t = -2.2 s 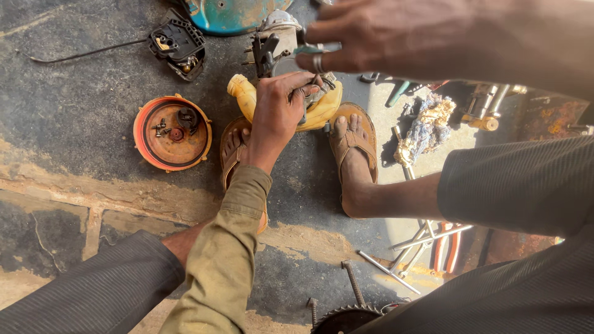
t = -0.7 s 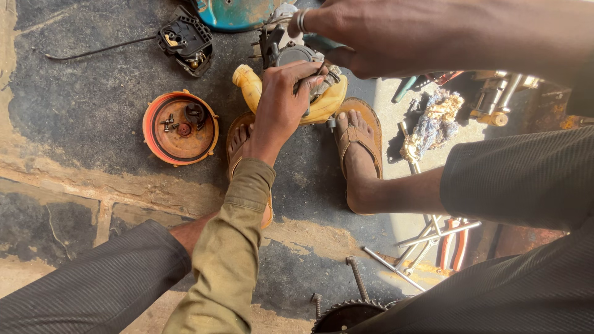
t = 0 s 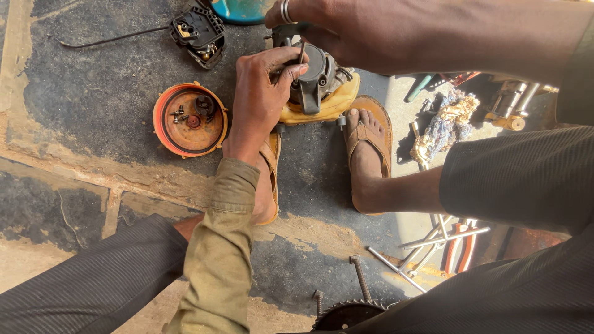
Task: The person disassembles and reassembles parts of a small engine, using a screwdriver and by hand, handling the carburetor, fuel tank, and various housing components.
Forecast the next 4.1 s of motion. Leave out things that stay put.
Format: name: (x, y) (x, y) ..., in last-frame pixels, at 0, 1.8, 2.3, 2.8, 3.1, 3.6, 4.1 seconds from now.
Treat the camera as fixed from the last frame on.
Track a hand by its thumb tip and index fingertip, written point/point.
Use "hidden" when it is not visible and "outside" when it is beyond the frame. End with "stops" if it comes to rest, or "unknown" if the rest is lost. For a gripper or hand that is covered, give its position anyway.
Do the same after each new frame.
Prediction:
teal T-handle screwdriver: (303, 45) (309, 50) (296, 43) (280, 34) (275, 40) (280, 37) (288, 55)
left hand: (307, 64)/(303, 59) (299, 64)/(302, 60) (295, 65)/(296, 64) (289, 65)/(288, 62) (290, 66)/(289, 63) (294, 66)/(294, 62) (293, 69)/(292, 65)
right hand: (299, 43)/(278, 27) (338, 38)/(293, 25) unknown

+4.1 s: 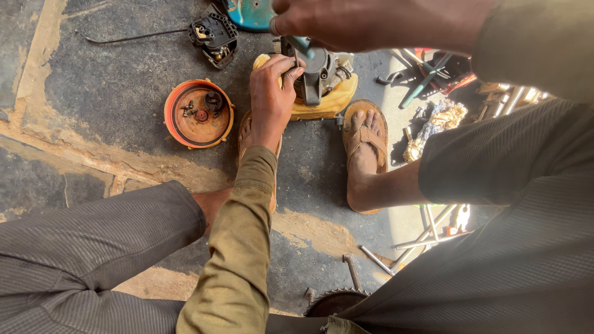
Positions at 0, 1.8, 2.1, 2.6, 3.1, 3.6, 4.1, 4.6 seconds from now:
teal T-handle screwdriver: (298, 45) (305, 33) (293, 31) (300, 39) (302, 45) (305, 52) (308, 50) (297, 57)
small engine with yellow fuel tank: (311, 69) (315, 64) (315, 66) (315, 67) (318, 79) (311, 71) (314, 69) (311, 77)
left hand: (300, 66)/(299, 62) (305, 65)/(304, 61) (304, 66)/(304, 62) (304, 67)/(304, 62) (309, 71)/(305, 65) (327, 94)/(294, 53) (328, 113)/(294, 48) (326, 114)/(289, 54)
right hand: (309, 31)/(317, 14) (325, 39)/(314, 29) (323, 33)/(317, 25) (321, 33)/(324, 28) (313, 19)/(328, 12) (302, 43)/(311, 26) (306, 61)/(314, 26) (303, 85)/(302, 64)

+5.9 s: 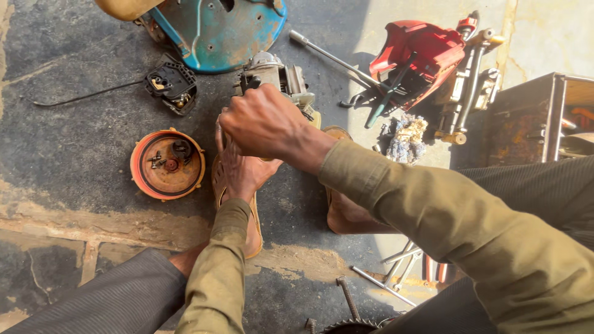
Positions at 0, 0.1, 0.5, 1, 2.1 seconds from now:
small engine with yellow fuel tank: (277, 97) (279, 97) (284, 102) (272, 124) (256, 117)
left hand: (286, 155)/(251, 112) (284, 155)/(251, 113) (287, 157)/(250, 111) (292, 158)/(249, 111) (291, 134)/(245, 100)
right hand: (239, 126)/(249, 126) (238, 122)/(248, 123) (238, 116)/(243, 119) (263, 97)/(261, 99) (287, 75)/(288, 71)

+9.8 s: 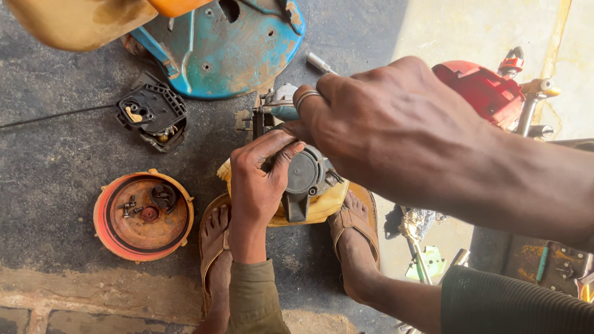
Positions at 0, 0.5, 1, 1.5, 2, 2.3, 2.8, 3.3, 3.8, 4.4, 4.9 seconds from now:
teal T-handle screwdriver: (286, 111) (306, 125) (310, 132) (301, 146) (304, 158) (303, 144) (301, 120) (299, 95) (342, 165) (319, 194) (296, 223)
small engine with yellow fuel tank: (291, 165) (294, 163) (292, 164) (293, 162) (294, 165) (295, 161) (291, 162) (294, 153) (289, 157) (279, 155) (276, 157)
left hand: (300, 145)/(294, 137) (296, 145)/(297, 139) (306, 147)/(306, 127) (332, 157)/(281, 110) (331, 157)/(281, 115) (333, 152)/(269, 116) (329, 148)/(272, 116) (288, 141)/(286, 100) (300, 131)/(281, 104) (314, 140)/(275, 105) (308, 136)/(274, 110)
right hand: (323, 118)/(347, 120) (354, 142)/(300, 126) (341, 155)/(317, 124) (315, 143)/(304, 121) (326, 143)/(339, 142) (304, 122)/(319, 123) (282, 128)/(295, 111) (285, 116)/(284, 90) (352, 168)/(332, 161) (344, 162)/(340, 151) (273, 271)/(289, 276)

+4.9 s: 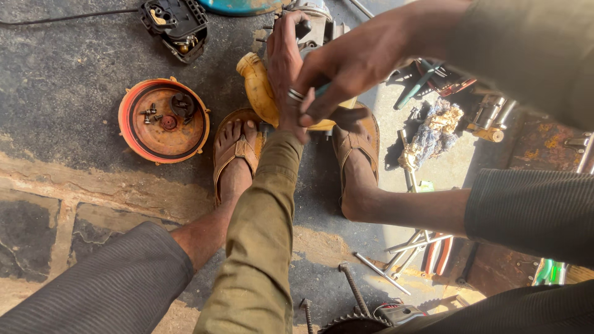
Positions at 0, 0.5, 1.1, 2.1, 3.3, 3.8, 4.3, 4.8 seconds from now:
teal T-handle screwdriver: (323, 90) (333, 58) (364, 50) (354, 59) (318, 66) (281, 52) (317, 95) hidden
small engine with yellow fuel tank: (299, 67) (299, 66) (304, 63) (300, 68) (271, 72) (275, 60) (283, 69) (271, 66)
left hand: (330, 46)/(301, 16) (331, 39)/(305, 14) (320, 34)/(303, 11) (326, 35)/(304, 11) (285, 50)/(264, 30) (288, 49)/(270, 24) (299, 51)/(270, 23) (298, 43)/(272, 14)
right hand: (302, 128)/(311, 147) (304, 38)/(326, 39) (329, 3)/(325, 25) (313, 21)/(308, 40) (278, 23)/(259, 12) (284, 141)/(288, 107) (275, 114)/(264, 125) (252, 72)/(266, 59)

